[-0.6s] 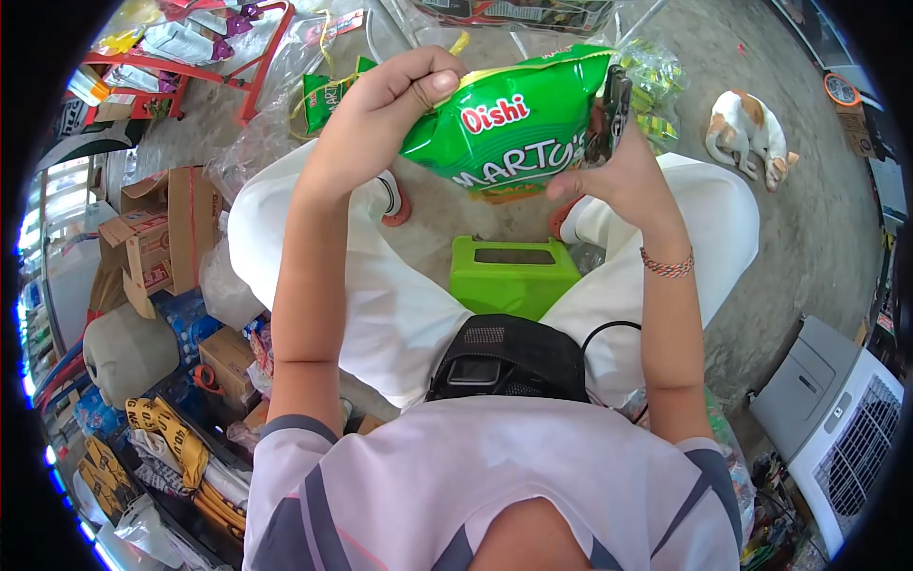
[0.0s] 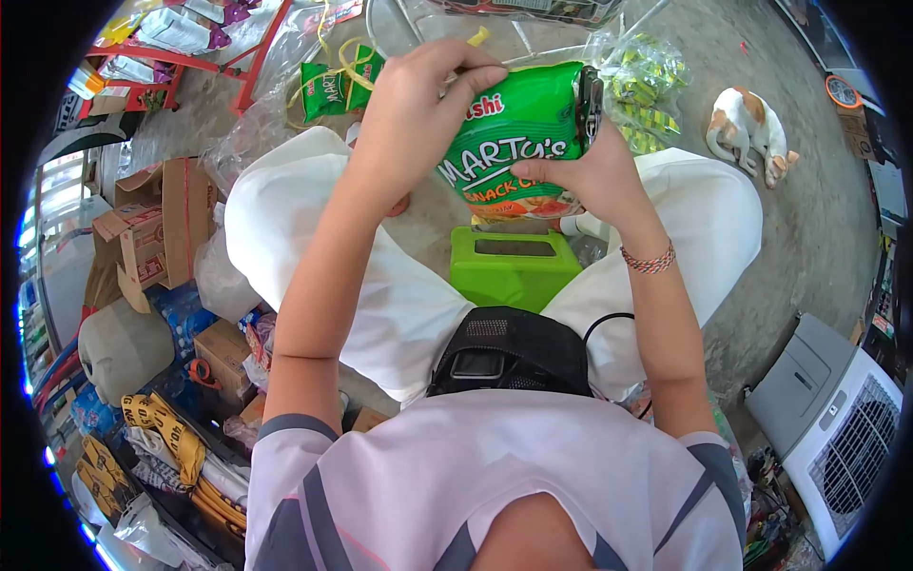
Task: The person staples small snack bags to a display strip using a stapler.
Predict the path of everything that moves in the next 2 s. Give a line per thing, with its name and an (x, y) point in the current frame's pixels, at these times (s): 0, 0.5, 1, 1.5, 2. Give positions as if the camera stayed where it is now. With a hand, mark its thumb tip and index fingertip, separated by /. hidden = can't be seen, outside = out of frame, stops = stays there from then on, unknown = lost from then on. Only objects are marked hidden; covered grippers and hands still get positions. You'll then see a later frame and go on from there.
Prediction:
green Oishi Marty's snack bag: (514, 143) (506, 143) (538, 168) (484, 174) (466, 176)
metal plier stapler: (588, 108) (646, 105) (650, 111) (602, 112) (567, 123)
thin yellow display strip: (392, 93) (386, 87) (409, 96) (378, 71) (370, 77)
left hand: (493, 70)/(487, 62) (493, 86)/(493, 83) (521, 105)/(513, 103) (492, 115)/(480, 110) (479, 119)/(470, 114)
right hand: (518, 168)/(538, 117) (567, 122)/(608, 112) (595, 107)/(617, 111) (617, 143)/(589, 117) (563, 105)/(577, 136)

